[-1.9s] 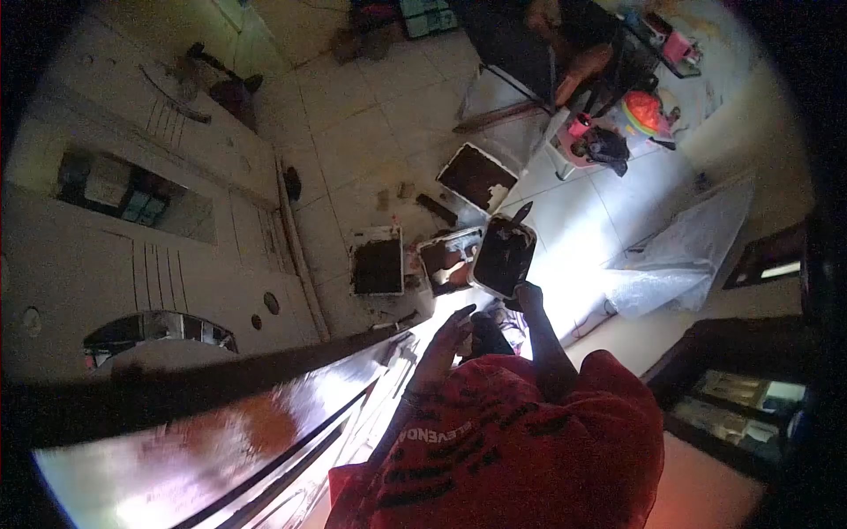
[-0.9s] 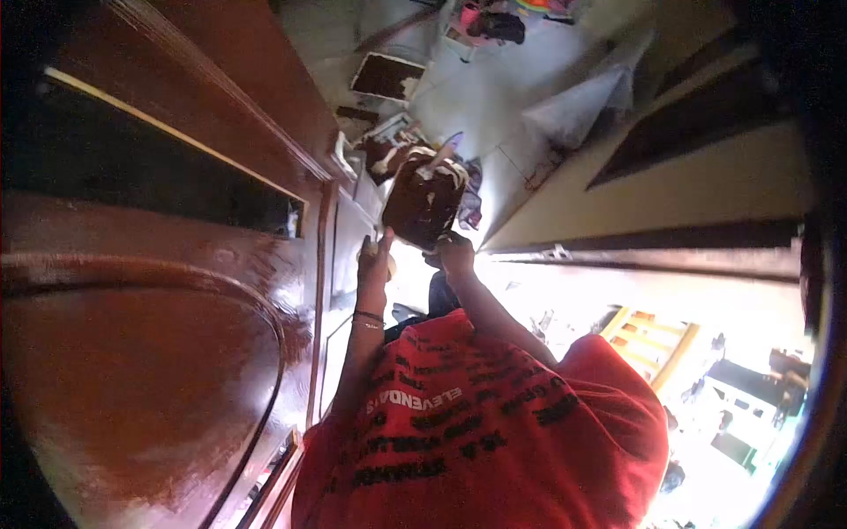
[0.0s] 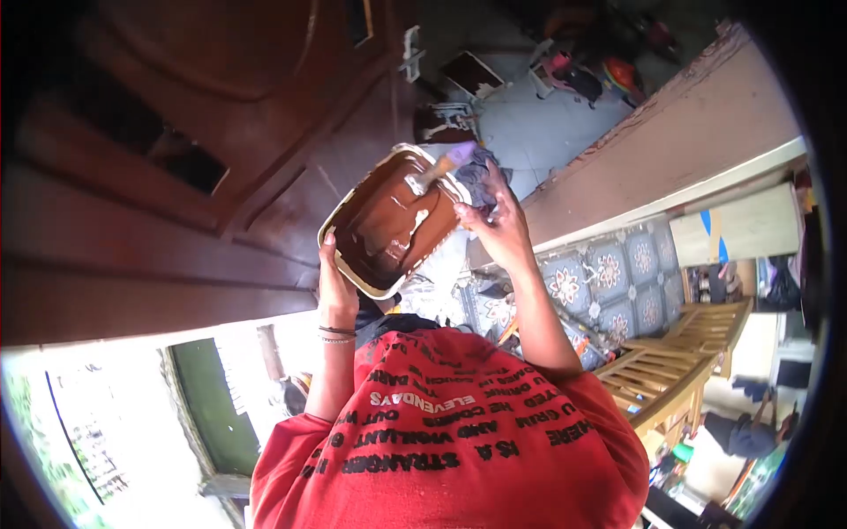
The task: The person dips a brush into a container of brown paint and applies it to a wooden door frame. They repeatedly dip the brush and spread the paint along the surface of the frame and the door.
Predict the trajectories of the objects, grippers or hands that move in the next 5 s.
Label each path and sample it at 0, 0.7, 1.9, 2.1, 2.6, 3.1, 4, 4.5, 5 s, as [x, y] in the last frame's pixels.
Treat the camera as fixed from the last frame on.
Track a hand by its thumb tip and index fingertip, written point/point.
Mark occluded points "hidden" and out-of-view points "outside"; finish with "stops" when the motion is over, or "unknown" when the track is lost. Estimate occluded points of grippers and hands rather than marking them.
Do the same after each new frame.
white rectangular container of brown paint: [393, 221] [277, 368] [282, 399] [274, 407] [238, 434] [240, 415] [280, 401] [290, 395] [284, 400]
paintbrush with purple handle: [439, 169] [270, 428] [282, 398] [276, 429] [249, 450] [247, 440] [297, 337] [304, 317] [297, 317]
left hand: [327, 236]/[342, 220] [244, 386]/[254, 373] [252, 417]/[256, 400] [247, 426]/[253, 408] [225, 454]/[232, 441] [245, 444]/[247, 440] [288, 428]/[290, 423] [296, 425]/[299, 420] [292, 428]/[294, 426]
right hand: [463, 205]/[487, 170] [275, 412]/[250, 405] [283, 403]/[278, 391] [273, 432]/[271, 427] [249, 449]/[247, 444] [247, 435]/[249, 437] [301, 341]/[304, 341] [306, 320]/[312, 324] [300, 320]/[304, 324]

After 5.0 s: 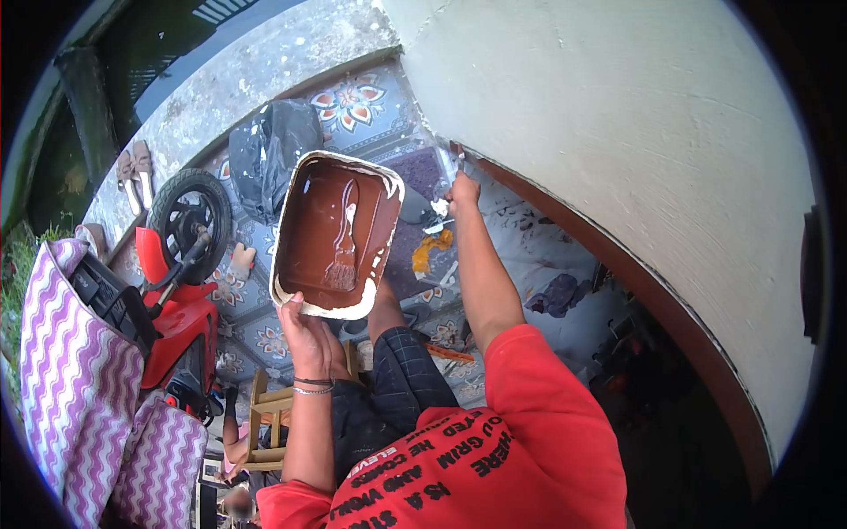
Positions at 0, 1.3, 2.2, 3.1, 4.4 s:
white rectangular container of brown paint: [336, 234] [385, 292] [238, 360] [283, 205] [323, 193]
paintbrush with purple handle: [461, 161] [396, 362] [215, 493] [440, 321] [435, 152]
left hand: [296, 297]/[291, 279] [308, 354]/[272, 290] [112, 378]/[126, 296] [184, 232]/[198, 199] [259, 218]/[256, 206]
right hand: [458, 169]/[450, 175] [408, 378]/[410, 350] [224, 509]/[233, 490] [421, 365]/[404, 333] [428, 152]/[424, 164]

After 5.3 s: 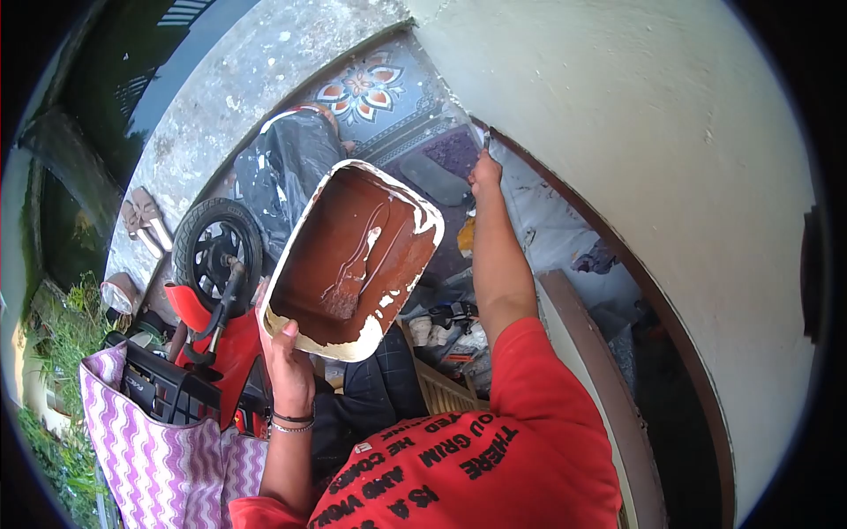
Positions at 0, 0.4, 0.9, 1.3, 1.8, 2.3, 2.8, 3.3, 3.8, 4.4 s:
white rectangular container of brown paint: [352, 261] [331, 282] [331, 252] [332, 242] [323, 305] [277, 428] [278, 392] [347, 302] [356, 371] outside
paintbrush with purple handle: [486, 142] [500, 154] [484, 142] [477, 135] [514, 169] [587, 245] [519, 240] [491, 146] [535, 179] [645, 323]
left hand: [286, 325]/[277, 292] [261, 349]/[259, 313] [268, 314]/[267, 289] [270, 300]/[267, 278] [251, 376]/[242, 334] [216, 467]/[208, 429] [223, 448]/[208, 403] [268, 386]/[261, 339] [261, 461]/[244, 405] outside
right hand: [485, 148]/[477, 154] [497, 161]/[487, 168] [481, 149]/[475, 158] [475, 141]/[471, 152] [515, 177]/[505, 186] [581, 257]/[570, 263] [512, 256]/[504, 257] [487, 153]/[484, 166] [531, 187]/[524, 196] [641, 333]/[626, 338]

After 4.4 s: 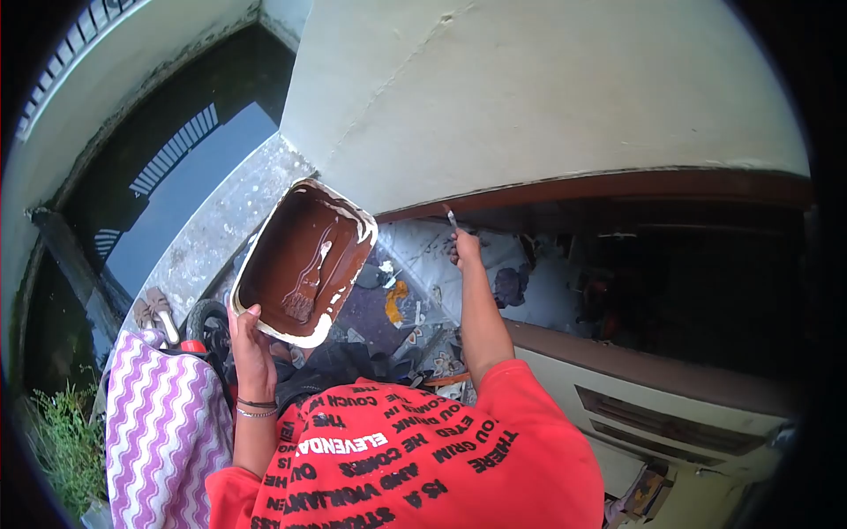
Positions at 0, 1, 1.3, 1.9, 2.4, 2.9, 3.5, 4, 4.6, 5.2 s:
white rectangular container of brown paint: [304, 262] [347, 308] [427, 298] [493, 335] [502, 334] [499, 332] [484, 343] [471, 343] [474, 341] [484, 342]
paintbrush with purple handle: [453, 221] [551, 357] [665, 314] [704, 259] [725, 252] [749, 292] [763, 293] [784, 300] [800, 324] hidden
left hand: [249, 307]/[250, 287] [282, 343]/[301, 300] [377, 346]/[373, 297] [468, 405]/[445, 358] [482, 407]/[457, 366] [477, 406]/[452, 366] [459, 416]/[436, 371] [444, 422]/[421, 374] [451, 417]/[425, 370] [455, 414]/[436, 360]
right hand: [457, 227]/[453, 235] [548, 359]/[547, 351] [654, 330]/[665, 319] [709, 266]/[712, 255] [718, 261]/[722, 255] [746, 299]/[748, 294] [763, 297]/[764, 293] [778, 300]/[783, 303] unknown

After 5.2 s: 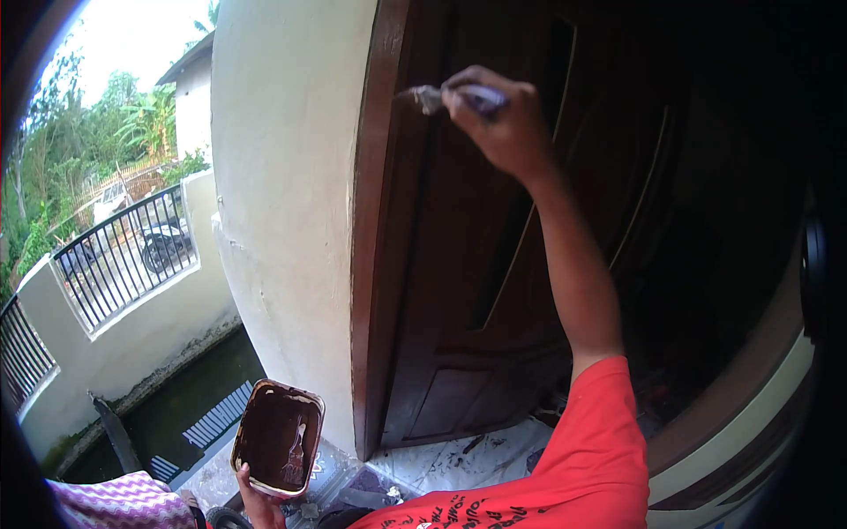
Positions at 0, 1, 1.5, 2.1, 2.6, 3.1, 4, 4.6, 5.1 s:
white rectangular container of brown paint: [278, 438] [279, 440] [283, 446] [287, 446] [288, 448] [284, 470] [333, 469] [337, 472] [337, 480]
paintbrush with purple handle: [450, 98] [389, 366] [401, 314] [401, 335] [380, 419] [296, 466] [361, 477] [380, 436] [383, 423]
left hand: [242, 466]/[250, 447] [241, 465]/[249, 454] [245, 472]/[253, 462] [248, 469]/[255, 460] [250, 469]/[254, 463] [250, 481]/[249, 473] [307, 486]/[306, 485] [327, 495]/[327, 498] [328, 503]/[329, 507]
right hand: [443, 100]/[449, 92] [392, 375]/[393, 367] [403, 328]/[402, 317] [403, 349]/[403, 339] [381, 422]/[380, 417] [298, 472]/[295, 465] [362, 476]/[358, 476] [404, 431]/[390, 433] [385, 424]/[383, 422]

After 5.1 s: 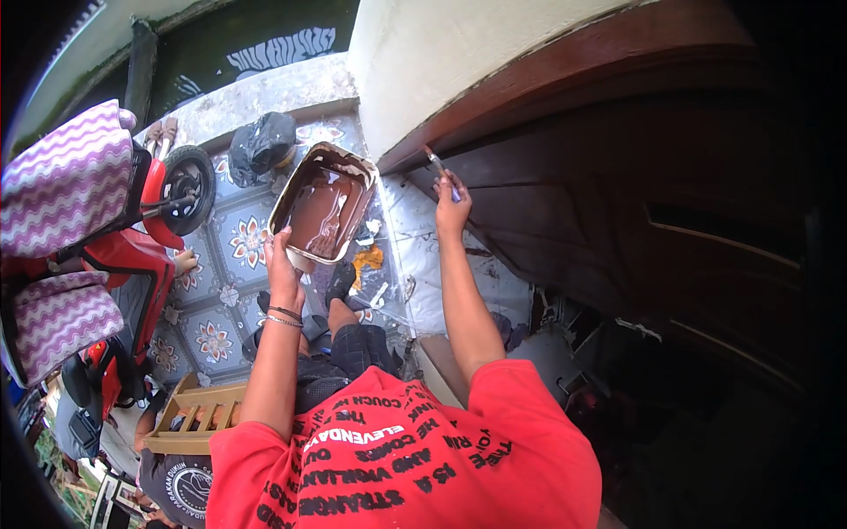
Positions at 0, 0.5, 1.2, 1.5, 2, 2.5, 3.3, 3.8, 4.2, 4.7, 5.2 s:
white rectangular container of brown paint: [323, 202] [313, 207] [305, 207] [306, 209] [294, 218] [289, 197] [260, 164] [314, 144] [341, 136] [337, 138] [329, 136]
paintbrush with purple handle: [442, 173] [510, 171] [475, 175] [534, 158] [422, 177] [638, 170] [269, 185] [346, 163] [377, 190] [388, 184] [430, 171]
left hand: [285, 229]/[284, 230] [273, 232]/[272, 230] [263, 235]/[265, 231] [263, 236]/[266, 234] [255, 246]/[255, 242] [237, 228]/[243, 217] [198, 154]/[219, 137] [259, 131]/[277, 129] [298, 129]/[315, 129] [308, 131]/[320, 131] [295, 126]/[309, 124]
right hand: [443, 177]/[443, 172] [500, 203]/[512, 182] [465, 189]/[475, 175] [502, 194]/[523, 173] [417, 186]/[423, 177] [621, 208]/[637, 185] [256, 186]/[276, 177] [355, 166]/[352, 162] [382, 220]/[374, 206] [387, 197]/[384, 193] [424, 192]/[421, 180]

